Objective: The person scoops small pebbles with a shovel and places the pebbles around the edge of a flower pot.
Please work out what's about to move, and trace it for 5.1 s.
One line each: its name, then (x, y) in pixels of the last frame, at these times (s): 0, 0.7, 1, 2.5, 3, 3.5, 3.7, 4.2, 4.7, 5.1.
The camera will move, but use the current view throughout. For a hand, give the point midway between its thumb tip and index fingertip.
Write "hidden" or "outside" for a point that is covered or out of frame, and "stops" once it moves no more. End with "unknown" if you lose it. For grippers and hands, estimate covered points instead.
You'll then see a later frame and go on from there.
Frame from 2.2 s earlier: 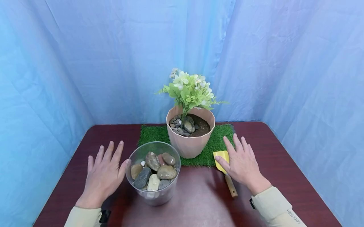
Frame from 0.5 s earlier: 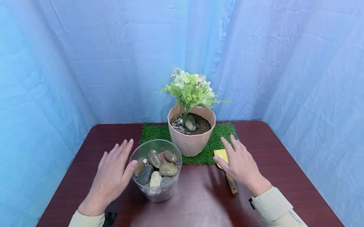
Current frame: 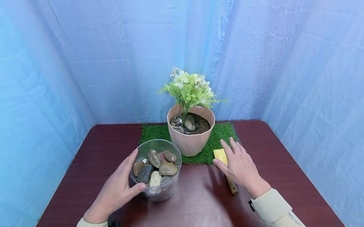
clear plastic container of pebbles: (156, 171) (156, 170) (156, 170) (179, 171) (184, 171) (186, 171) stops
left hand: (143, 164) (147, 171) (147, 172) (170, 174) (175, 174) (178, 175) (179, 175) (179, 175) (177, 171) (173, 167)

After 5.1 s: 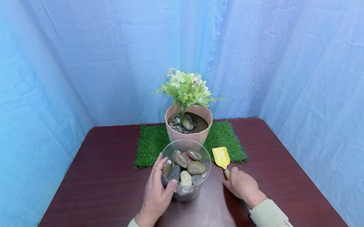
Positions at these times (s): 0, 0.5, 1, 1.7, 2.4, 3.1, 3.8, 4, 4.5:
yellow shovel with wooden handle: (222, 159) (222, 159) (222, 159) (222, 151) (225, 137) (216, 137) (202, 151) (200, 154) (198, 159)
right hand: (229, 180) (231, 178) (232, 174) (233, 165) (240, 153) (235, 154) (222, 161) stops

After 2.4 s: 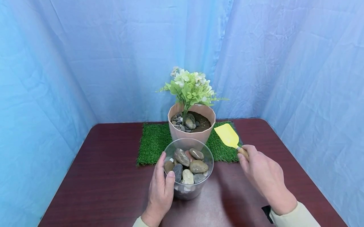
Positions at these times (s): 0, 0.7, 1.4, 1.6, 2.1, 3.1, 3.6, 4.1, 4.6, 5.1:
yellow shovel with wooden handle: (228, 137) (220, 136) (206, 150) (203, 153) (202, 157) (197, 162) (195, 165) (193, 167) (196, 163) (197, 164)
right hand: (242, 153) (238, 154) (225, 160) (225, 161) (225, 159) (216, 153) (201, 153) (205, 157) (214, 167) (212, 174)

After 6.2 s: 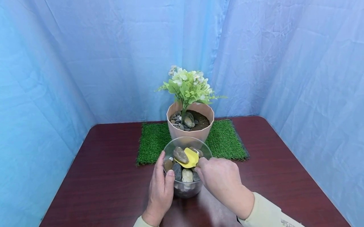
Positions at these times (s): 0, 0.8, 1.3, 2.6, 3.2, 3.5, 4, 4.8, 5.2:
yellow shovel with wooden handle: (191, 158) (187, 157) (185, 156) (192, 140) (198, 128) (199, 124) (202, 121) (205, 118) (206, 118)
gray-brown oblong stone: (180, 155) (179, 155) (178, 154) (185, 136) (191, 124) (193, 121) (195, 117) (198, 115) (199, 115)
right hand: (203, 167) (199, 164) (198, 165) (205, 149) (208, 136) (209, 132) (212, 128) (216, 125) (215, 125)

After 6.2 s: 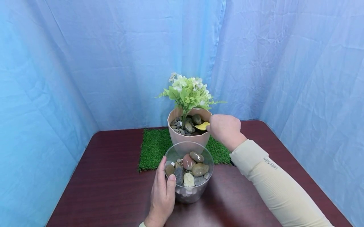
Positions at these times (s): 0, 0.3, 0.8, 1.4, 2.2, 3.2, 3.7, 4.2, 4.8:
yellow shovel with wooden handle: (203, 126) (203, 127) (204, 125) (205, 124) (204, 125) (205, 130) (201, 137) (195, 148) (192, 155)
right hand: (214, 131) (214, 130) (215, 129) (220, 131) (220, 133) (224, 139) (220, 144) (214, 150) (211, 151)

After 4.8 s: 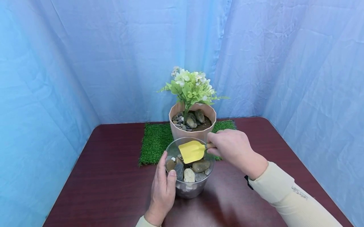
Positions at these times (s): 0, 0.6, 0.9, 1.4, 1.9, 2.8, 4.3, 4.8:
yellow shovel with wooden handle: (193, 151) (189, 156) (189, 156) (189, 155) (191, 157) (188, 164) (185, 165) (185, 165)
right hand: (213, 148) (207, 152) (207, 152) (208, 151) (210, 150) (204, 150) (201, 152) (200, 154)

